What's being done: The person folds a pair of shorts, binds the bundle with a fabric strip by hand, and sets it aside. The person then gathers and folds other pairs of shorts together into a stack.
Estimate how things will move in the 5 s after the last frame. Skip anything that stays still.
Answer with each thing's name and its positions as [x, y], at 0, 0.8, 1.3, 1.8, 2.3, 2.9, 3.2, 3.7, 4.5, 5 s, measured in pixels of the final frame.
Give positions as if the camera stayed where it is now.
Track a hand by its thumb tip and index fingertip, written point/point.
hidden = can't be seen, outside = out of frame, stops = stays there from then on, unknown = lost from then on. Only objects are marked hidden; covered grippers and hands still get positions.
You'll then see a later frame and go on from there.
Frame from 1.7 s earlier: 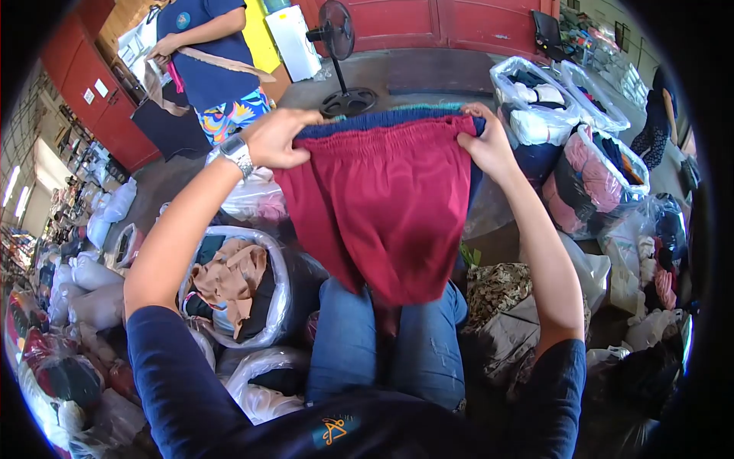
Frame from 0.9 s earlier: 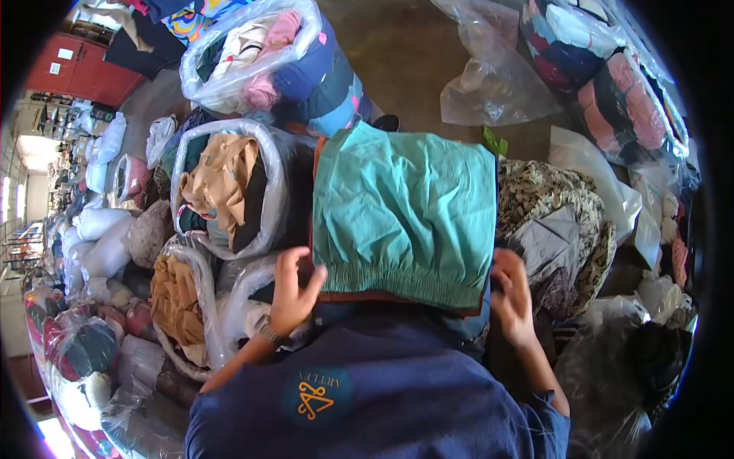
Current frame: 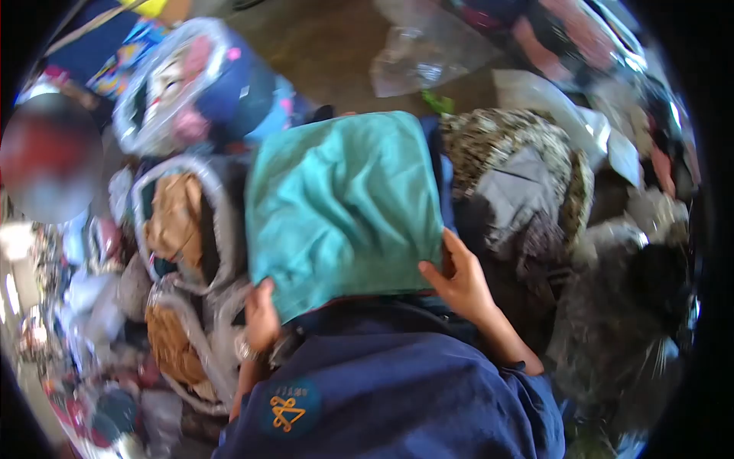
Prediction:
stack of multicolored shorts: [346, 212] [440, 270] stops
gray shorts: [516, 197] [530, 188] [506, 231] [362, 138] [342, 198] [351, 188] [357, 185] stops
purple plaid shorts: [539, 252] [539, 252] [539, 252] [539, 252] [539, 252] [539, 252] [539, 252] [541, 230] [558, 167] [558, 167]
bunch of teal shorts: hidden hidden hidden hidden hidden hidden hidden hidden [525, 277] [516, 289]
left hand: [268, 283]/[272, 280] [231, 250]/[219, 238] [473, 249]/[485, 219] [273, 165]/[265, 132] [257, 263]/[272, 255] [254, 281]/[243, 253] [248, 236]/[233, 207] [284, 230]/[268, 202] [280, 192]/[269, 186] [254, 207]/[250, 195]
right hand: [424, 266]/[434, 238] [515, 226]/[526, 207] [508, 310]/[527, 236] [466, 210]/[512, 150] [396, 256]/[383, 237] [425, 284]/[416, 265] [569, 227]/[575, 238] [536, 235]/[548, 242] [525, 297]/[517, 296] [518, 296]/[521, 304]

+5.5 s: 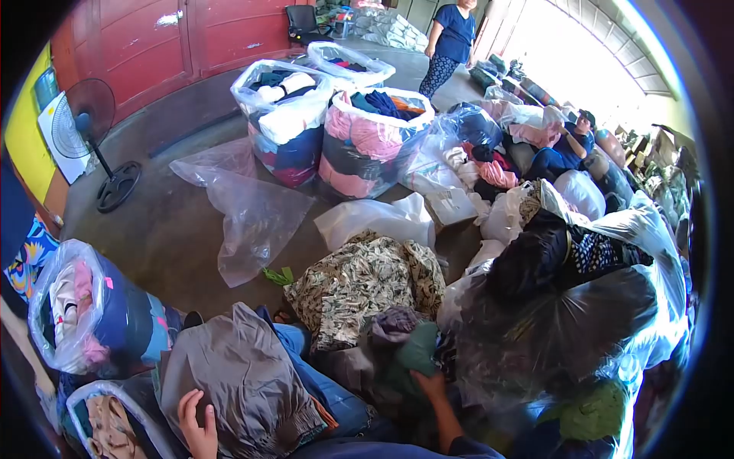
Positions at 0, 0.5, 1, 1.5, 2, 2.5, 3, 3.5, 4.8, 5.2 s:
bunch of teal shorts: [415, 353] [388, 287] [352, 329] [347, 325] [350, 332] [352, 333] [348, 331] [346, 329] [388, 310] [424, 325]
left hand: [211, 409]/[202, 397] [220, 424]/[214, 408] [233, 411]/[222, 391] [255, 410]/[241, 384] [365, 344]/[353, 328] [363, 358]/[365, 338] [372, 360]/[379, 334] [362, 328]/[362, 323] [326, 331]/[306, 292] [366, 346]/[339, 304]
right hand: [412, 374]/[419, 366] [405, 333]/[417, 313] [369, 376]/[362, 364] [369, 377]/[354, 355] [384, 385]/[370, 354] [398, 368]/[398, 346] [400, 341]/[398, 332] [387, 344]/[386, 326] [462, 276]/[487, 257] [527, 277]/[540, 272]

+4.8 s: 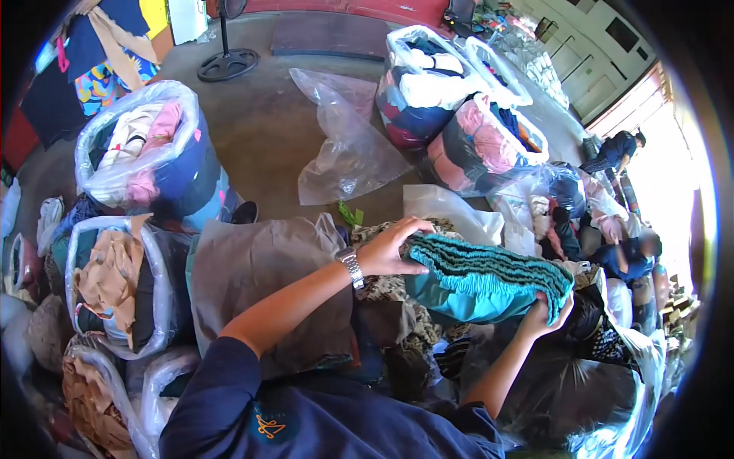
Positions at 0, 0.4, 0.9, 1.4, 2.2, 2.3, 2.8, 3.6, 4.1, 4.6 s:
bunch of teal shorts: [482, 281] [506, 304] [517, 304] [523, 313] [340, 177] [292, 217] [264, 287] [267, 297] stops
leaf-print shorts: [388, 293] [388, 293] [388, 293] [388, 293] [388, 293] [388, 293] [388, 293] [388, 293] [388, 293] [413, 276]
left hand: [426, 272]/[431, 231] [452, 301]/[448, 256] [462, 326]/[473, 269] [465, 336]/[471, 306] [205, 216]/[203, 168] [178, 287]/[171, 259] [198, 356]/[201, 340] [257, 311]/[258, 292] [264, 313]/[261, 289] [265, 311]/[264, 287]
right hand: [540, 286]/[560, 285] [580, 313]/[588, 315] [583, 318]/[590, 319] [584, 318]/[590, 313] [509, 223]/[516, 223] [416, 271]/[420, 262] [335, 323]/[334, 313] [398, 335]/[401, 323] [410, 339]/[421, 342] [420, 343]/[418, 345]

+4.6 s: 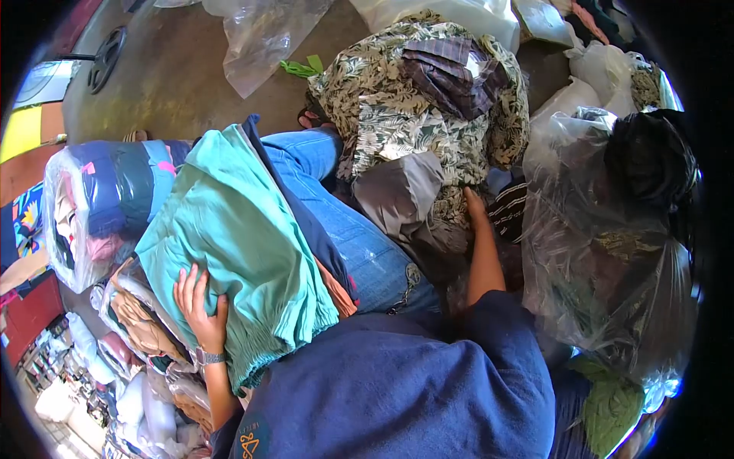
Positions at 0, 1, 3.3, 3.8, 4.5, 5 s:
teal shorts: hidden [502, 140] hidden [268, 24] outside [204, 19]
leaf-print shorts: [396, 120] [186, 392] stops
right hand: [465, 185]/[464, 185] [548, 142]/[545, 130] unknown

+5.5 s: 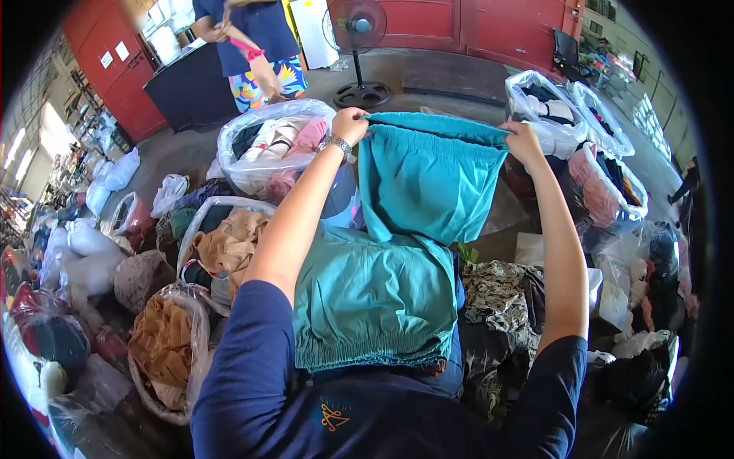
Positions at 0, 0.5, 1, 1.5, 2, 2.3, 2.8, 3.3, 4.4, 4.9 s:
teal shorts: [430, 178] [421, 166] [432, 180] [392, 178] [385, 159] [379, 257] [367, 304] [373, 292] stops
gray shorts: hidden hidden hidden hidden hidden hidden hidden [474, 357] [463, 216] [446, 183]
left hand: [365, 121]/[373, 117] [379, 125]/[393, 112] [345, 127]/[350, 124] [368, 119]/[379, 114] [300, 127]/[307, 121] [299, 300]/[291, 287] [295, 360]/[290, 327] [348, 305]/[348, 279] [391, 152]/[393, 153] [351, 120]/[352, 122]
right hand: [508, 136]/[498, 128] [469, 122]/[466, 112] [495, 129]/[490, 126] [456, 152]/[450, 143] [466, 121]/[455, 111] [467, 311]/[437, 298] [470, 349]/[464, 333] [474, 397]/[486, 395] [531, 183]/[528, 168] [535, 150]/[530, 129]

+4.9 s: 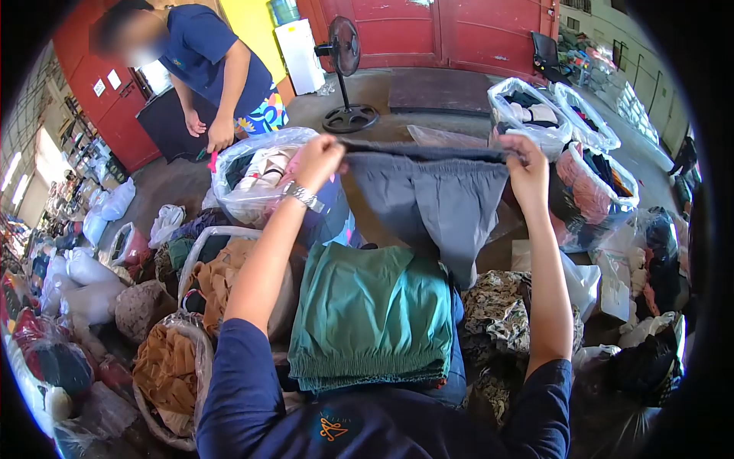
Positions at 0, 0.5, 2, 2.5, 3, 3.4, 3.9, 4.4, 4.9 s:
gray shorts: [434, 201] [385, 233] [376, 204] [371, 293] [325, 296] [325, 296] [325, 296] [325, 296] [374, 305]
left hand: [338, 148]/[339, 150] [320, 217]/[329, 207] [302, 177]/[307, 165] [300, 354]/[322, 334] [323, 293]/[332, 267] [360, 249]/[366, 247] [346, 247]/[335, 236] [339, 269]/[335, 258] [304, 348]/[321, 340]
right hand: [516, 160]/[509, 140] [443, 236]/[434, 224] [460, 165]/[456, 153] [445, 354]/[412, 335] [407, 354]/[394, 322] [340, 339]/[340, 316] [348, 329]/[347, 325] [360, 340]/[354, 321] [452, 338]/[437, 319]

